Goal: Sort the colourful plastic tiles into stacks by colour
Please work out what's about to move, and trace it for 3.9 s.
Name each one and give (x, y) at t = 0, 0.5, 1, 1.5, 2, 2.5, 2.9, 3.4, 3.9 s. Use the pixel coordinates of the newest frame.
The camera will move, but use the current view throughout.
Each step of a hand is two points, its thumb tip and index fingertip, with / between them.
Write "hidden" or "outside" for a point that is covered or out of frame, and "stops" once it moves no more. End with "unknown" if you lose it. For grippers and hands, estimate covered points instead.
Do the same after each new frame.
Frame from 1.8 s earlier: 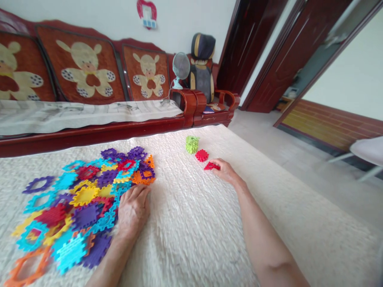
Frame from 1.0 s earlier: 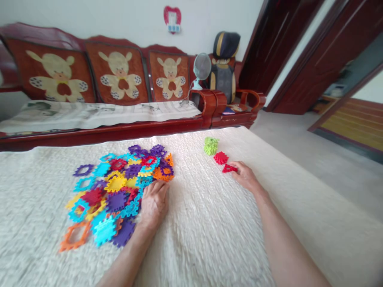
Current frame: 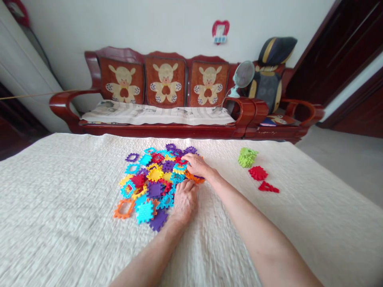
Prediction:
red square frame tile: (181, 160) (204, 163) (219, 183) (221, 182) (222, 184) (260, 171) stops
right hand: (189, 164)/(180, 161) (210, 165)/(205, 161) (220, 183)/(222, 174) (219, 189)/(222, 180) (226, 193)/(220, 182) (257, 176)/(260, 168) (257, 173)/(262, 167) (251, 172)/(253, 165) (226, 184)/(221, 179)

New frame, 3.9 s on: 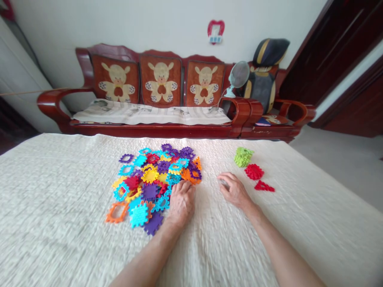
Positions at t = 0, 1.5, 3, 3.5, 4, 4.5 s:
red square frame tile: hidden (156, 188) (199, 197) (212, 188) (214, 183) (218, 176)
left hand: (191, 192)/(196, 192) (154, 185)/(156, 180) (186, 184)/(186, 187) (194, 192)/(195, 192) (191, 196)/(196, 195) (194, 196)/(198, 195)
right hand: (222, 184)/(217, 179) (222, 183)/(217, 180) (202, 204)/(200, 189) (216, 192)/(212, 177) (212, 190)/(214, 176) (218, 182)/(222, 172)

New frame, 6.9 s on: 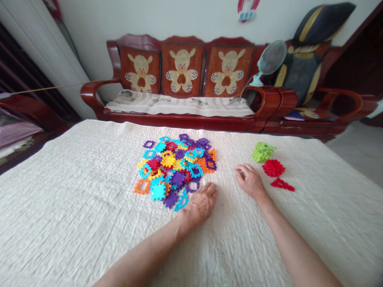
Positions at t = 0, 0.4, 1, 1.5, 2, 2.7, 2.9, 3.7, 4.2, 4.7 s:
solid red square tile: (154, 163) (154, 163) (154, 163) (154, 163) (169, 159) (222, 173) (222, 172) (223, 170) (223, 168) (228, 170)
left hand: (211, 197)/(217, 195) (208, 207)/(212, 210) (208, 198)/(213, 197) (211, 199)/(216, 190) (214, 201)/(217, 188) (197, 184)/(199, 172) (190, 183)/(189, 170) (153, 164)/(152, 161) (153, 165)/(156, 162) (141, 164)/(142, 161)
right hand: (238, 172)/(234, 170) (239, 172)/(235, 170) (240, 173)/(236, 170) (168, 166)/(161, 161) (169, 166)/(164, 154) (220, 175)/(216, 166) (220, 175)/(216, 167) (221, 171)/(216, 166) (222, 170)/(217, 165) (225, 177)/(225, 160)

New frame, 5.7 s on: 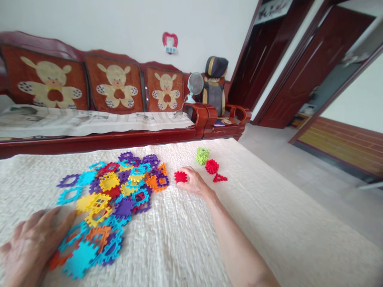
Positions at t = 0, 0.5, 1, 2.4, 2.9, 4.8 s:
solid red square tile: (181, 176) (215, 161) (213, 165) stops
red square frame tile: (140, 197) (140, 197) (140, 197) hidden hidden (184, 195)
right hand: (180, 183)/(178, 172) (216, 166)/(213, 156) (211, 166)/(208, 158) (134, 203)/(135, 204) (139, 201)/(139, 202) (179, 200)/(184, 188)

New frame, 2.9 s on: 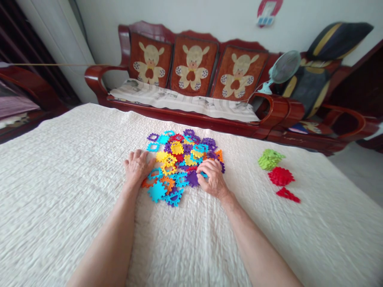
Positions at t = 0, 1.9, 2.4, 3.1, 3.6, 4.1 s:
red square frame tile: hidden (238, 190) (285, 173) stops
right hand: (198, 174)/(197, 175) (231, 192)/(239, 183) (275, 175)/(281, 172) (232, 175)/(230, 168) (178, 164)/(177, 162) (185, 164)/(183, 165)

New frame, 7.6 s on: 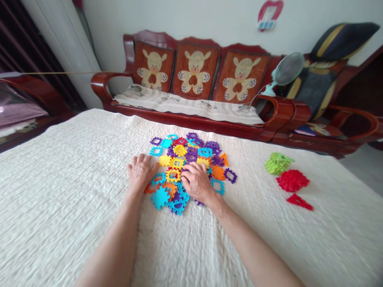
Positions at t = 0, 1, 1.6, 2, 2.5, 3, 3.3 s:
red cut-out tile: hidden (189, 171) (216, 164) (218, 166) (217, 167) (218, 162) (228, 161)
right hand: (182, 177)/(180, 178) (190, 172)/(185, 172) (220, 162)/(212, 157) (211, 168)/(220, 163) (212, 171)/(220, 164) (215, 167)/(220, 158) (227, 167)/(230, 157)

